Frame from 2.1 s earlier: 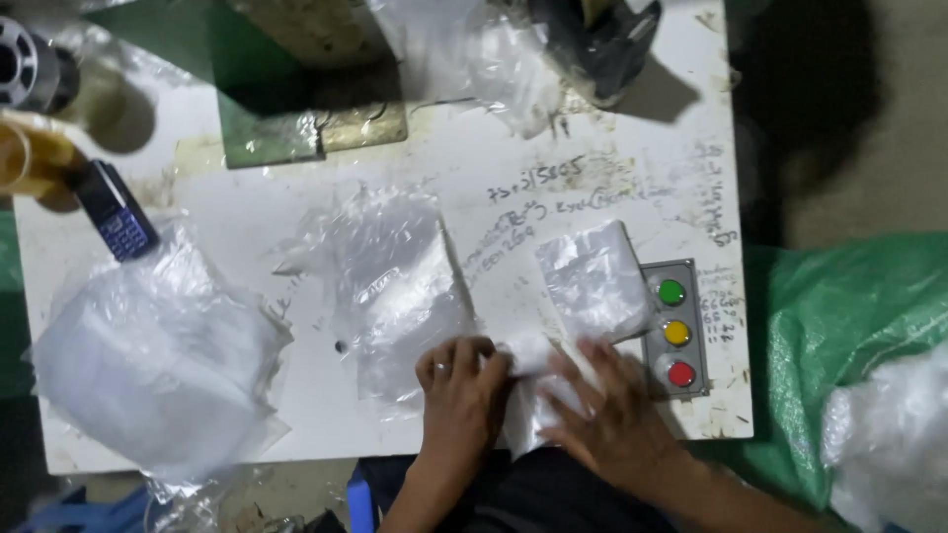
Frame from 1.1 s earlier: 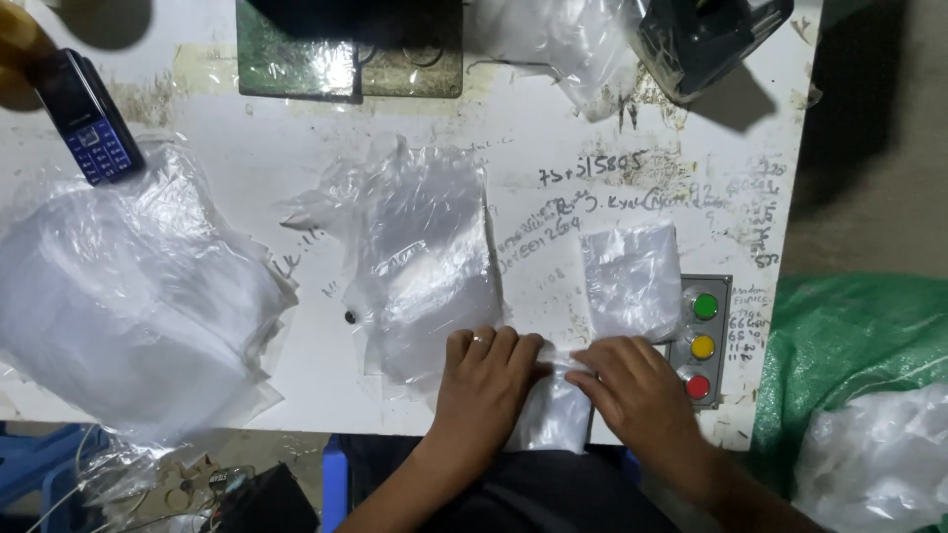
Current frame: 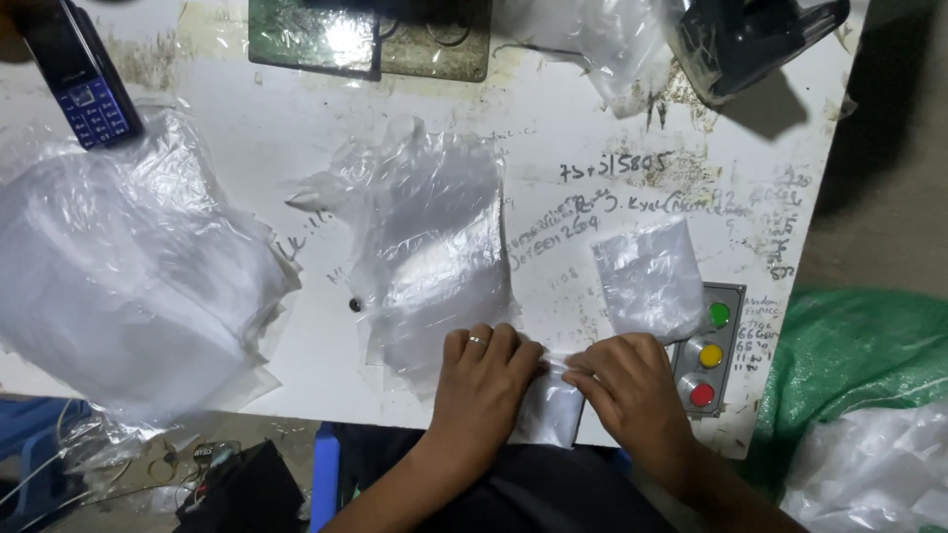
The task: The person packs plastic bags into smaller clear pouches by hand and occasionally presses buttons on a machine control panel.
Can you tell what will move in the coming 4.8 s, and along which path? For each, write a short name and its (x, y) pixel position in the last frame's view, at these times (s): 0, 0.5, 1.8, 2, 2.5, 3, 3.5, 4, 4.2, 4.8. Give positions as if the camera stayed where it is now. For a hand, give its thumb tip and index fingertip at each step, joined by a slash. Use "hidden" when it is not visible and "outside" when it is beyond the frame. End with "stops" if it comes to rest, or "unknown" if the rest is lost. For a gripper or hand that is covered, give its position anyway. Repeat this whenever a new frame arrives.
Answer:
folded packet of plastic bags: (550, 403) (567, 380) (615, 355) (702, 329) (701, 276) stops
stack of clear plastic bags: (436, 255) (436, 255) (436, 255) (436, 255) (454, 261) (459, 271) (510, 434) (562, 353) (474, 371) (558, 348)
left hand: (523, 355)/(527, 352) (561, 409)/(552, 410) (608, 380)/(603, 372) (525, 362)/(523, 355) (427, 284)/(360, 257) (474, 282)/(417, 279) (464, 493)/(478, 497) (453, 443)/(394, 368) (460, 406)/(469, 416) (187, 381)/(172, 383)
right hand: (564, 377)/(569, 358) (726, 210)/(733, 204) (621, 367)/(631, 335) (681, 353)/(717, 347) (463, 308)/(523, 245) (471, 291)/(522, 233) (552, 442)/(534, 405) (530, 405)/(536, 379) (475, 446)/(502, 371) (528, 387)/(537, 343)

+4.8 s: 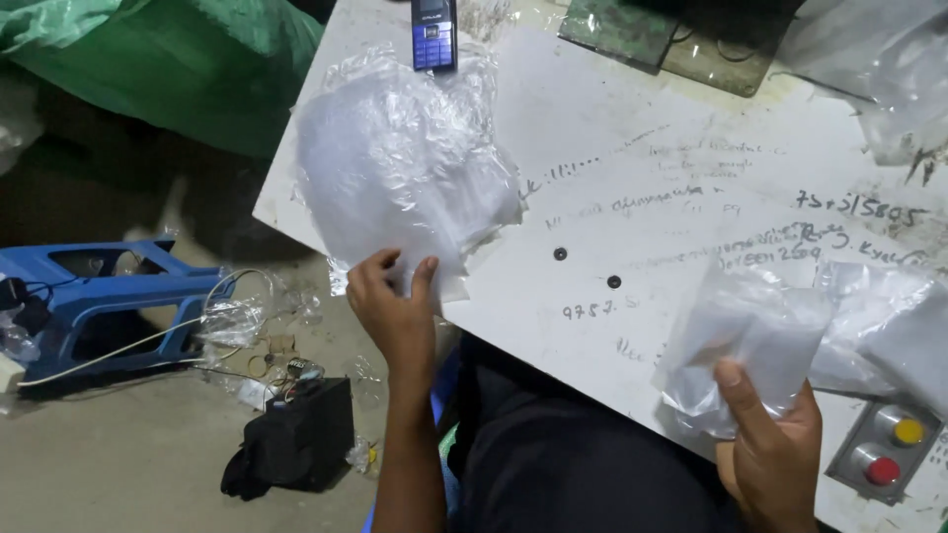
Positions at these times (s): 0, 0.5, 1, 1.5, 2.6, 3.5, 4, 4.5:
stack of clear plastic bags: (741, 355) (751, 358) (688, 359) (653, 361) (705, 327) (657, 395) (654, 397) (696, 370)
clear plastic pouch: hidden (490, 201) (520, 238) (610, 319) (720, 322) (651, 390) (647, 394) (679, 367)
left hand: (425, 257)/(409, 257) (488, 232)/(489, 218) (558, 278)/(542, 276) (612, 313)/(613, 317) (678, 347)/(689, 318) (642, 365)/(642, 351) (640, 357)/(630, 350) (655, 368)/(643, 371)
right hand: (727, 366)/(739, 334) (733, 378)/(747, 353) (675, 384)/(696, 354) (646, 385)/(669, 341) (740, 341)/(730, 322) (660, 383)/(672, 347) (660, 367)/(677, 368) (839, 324)/(832, 292)

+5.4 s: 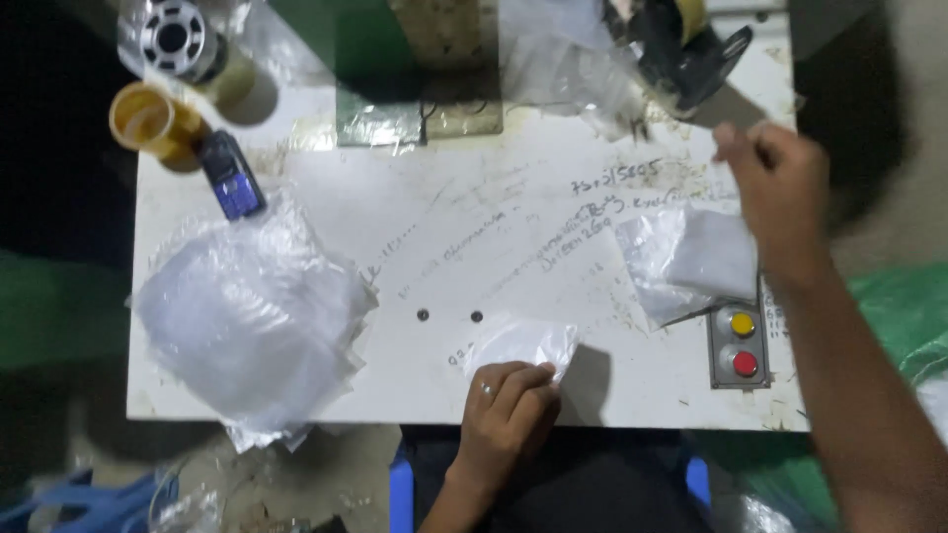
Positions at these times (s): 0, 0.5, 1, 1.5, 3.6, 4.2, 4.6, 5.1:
folded packet of plastic bags: (711, 253) (711, 253) (671, 262) (632, 271) hidden hidden hidden hidden
stack of clear plastic bags: (521, 358) (577, 362) (704, 270) (641, 260) hidden hidden hidden hidden
clear plastic pouch: (521, 358) (577, 362) (704, 270) (641, 260) hidden hidden hidden hidden
stack of clear plastic bags: (560, 59) (560, 59) (560, 59) (560, 59) (560, 59) outside (593, 95) (702, 216)
stack of clear plastic bags: (281, 44) (281, 44) (281, 44) (281, 44) (281, 44) outside outside (499, 285)
left hand: (555, 383)/(547, 392) (562, 364)/(548, 372) (596, 359)/(602, 352) (637, 301)/(599, 268) (454, 201)/(463, 191) outside outside/(190, 34) (491, 262)/(435, 221)
right hand: (722, 134)/(725, 169) (587, 363)/(586, 326) (695, 281)/(715, 218) (631, 275)/(659, 241) (894, 257)/(895, 230) outside (612, 140)/(674, 130) (719, 238)/(732, 209)

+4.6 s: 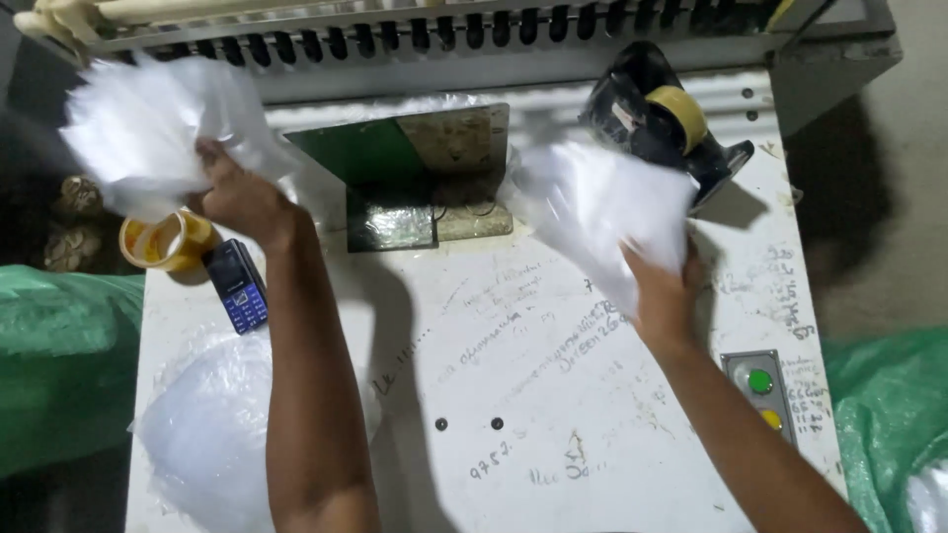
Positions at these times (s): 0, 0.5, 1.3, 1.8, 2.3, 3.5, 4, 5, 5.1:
stack of clear plastic bags: (604, 215) (729, 353) (652, 374) outside outside outside outside outside outside
stack of clear plastic bags: (170, 130) (525, 413) (503, 399) stops
left hand: (207, 142)/(207, 172) (517, 390)/(455, 340) (621, 429)/(618, 411) outside outside outside (637, 529)/(593, 496) outside/(572, 451) outside/(554, 448)
right hand: (622, 245)/(681, 232) (750, 368)/(757, 331) (726, 370)/(729, 352) outside (557, 272)/(569, 233) outside outside/(654, 503) outside/(626, 482) outside/(619, 491)

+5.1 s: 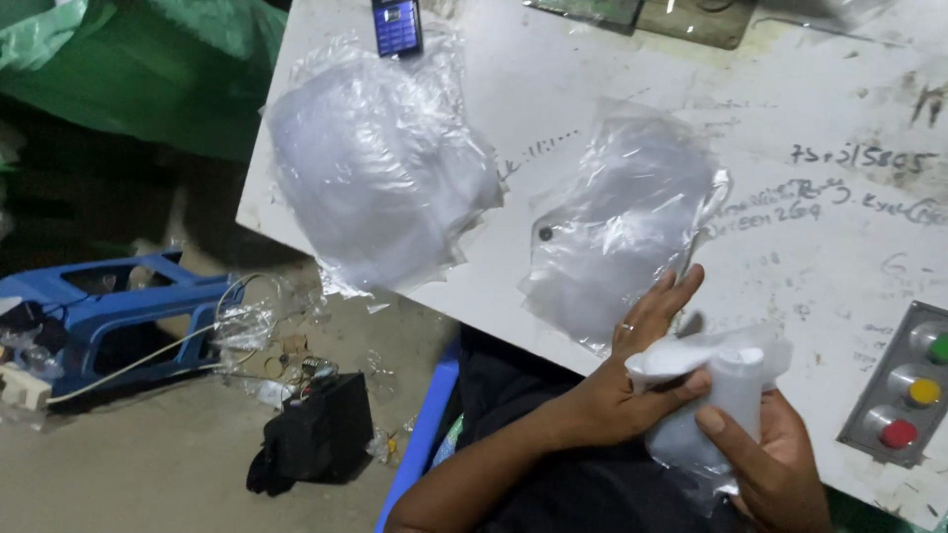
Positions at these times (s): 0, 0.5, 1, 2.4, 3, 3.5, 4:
stack of clear plastic bags: (708, 400) (727, 386) (747, 375) (701, 366) (787, 381) (849, 386) (806, 361)
clear plastic pouch: hidden (394, 185) (450, 183) (688, 331) (731, 322) (817, 335) (797, 348)
left hand: (704, 386)/(693, 279) (383, 205)/(389, 209) (421, 206)/(435, 207) (706, 312)/(692, 326) (798, 376)/(770, 360) (849, 363)/(846, 355) (913, 485)/(890, 463)
right hand: (705, 407)/(704, 369) (741, 379)/(716, 335) (754, 369)/(759, 325) (673, 387)/(684, 330) (774, 387)/(812, 360) (844, 428)/(840, 357) (773, 443)/(760, 454)

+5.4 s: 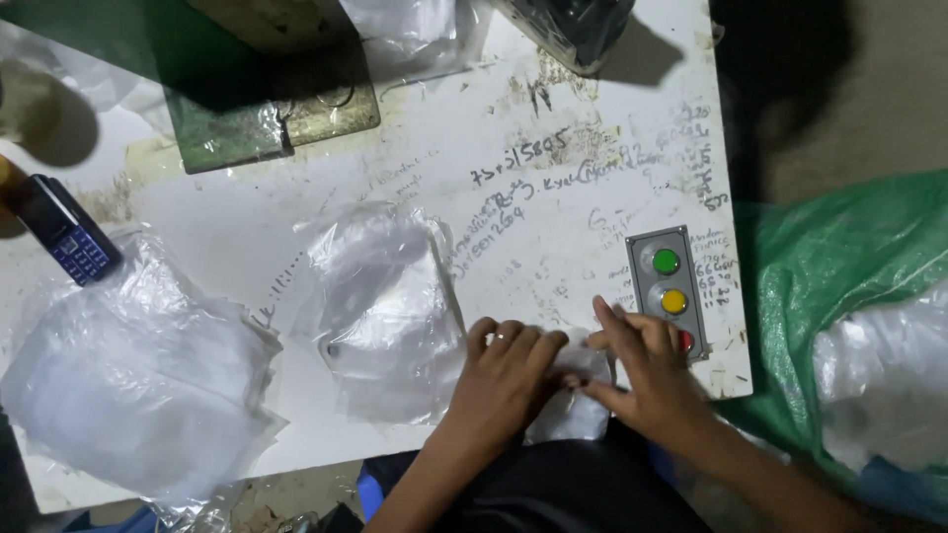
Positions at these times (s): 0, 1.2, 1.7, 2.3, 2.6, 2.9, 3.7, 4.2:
stack of clear plastic bags: (572, 394) (551, 383) (516, 294) (515, 298) (586, 363) (648, 300) (580, 252) (580, 252)
stack of clear plastic bags: (388, 311) (388, 311) (388, 311) (388, 311) (388, 311) (388, 311) (398, 322) (509, 460)
clear plastic pouch: (572, 394) (551, 383) (516, 294) (515, 298) (586, 363) (648, 300) (580, 252) (580, 252)
left hand: (565, 368)/(556, 346) (535, 363)/(534, 361) (552, 348)/(548, 357) (562, 342)/(557, 350) (561, 366)/(552, 367) (438, 380)/(437, 377) (387, 313)/(345, 318) (465, 504)/(476, 498)
right hand: (579, 391)/(604, 306) (577, 352)/(569, 331) outside (584, 296)/(595, 321) (591, 343)/(588, 288) (620, 310)/(642, 291) (410, 314)/(423, 284) (550, 457)/(525, 422)

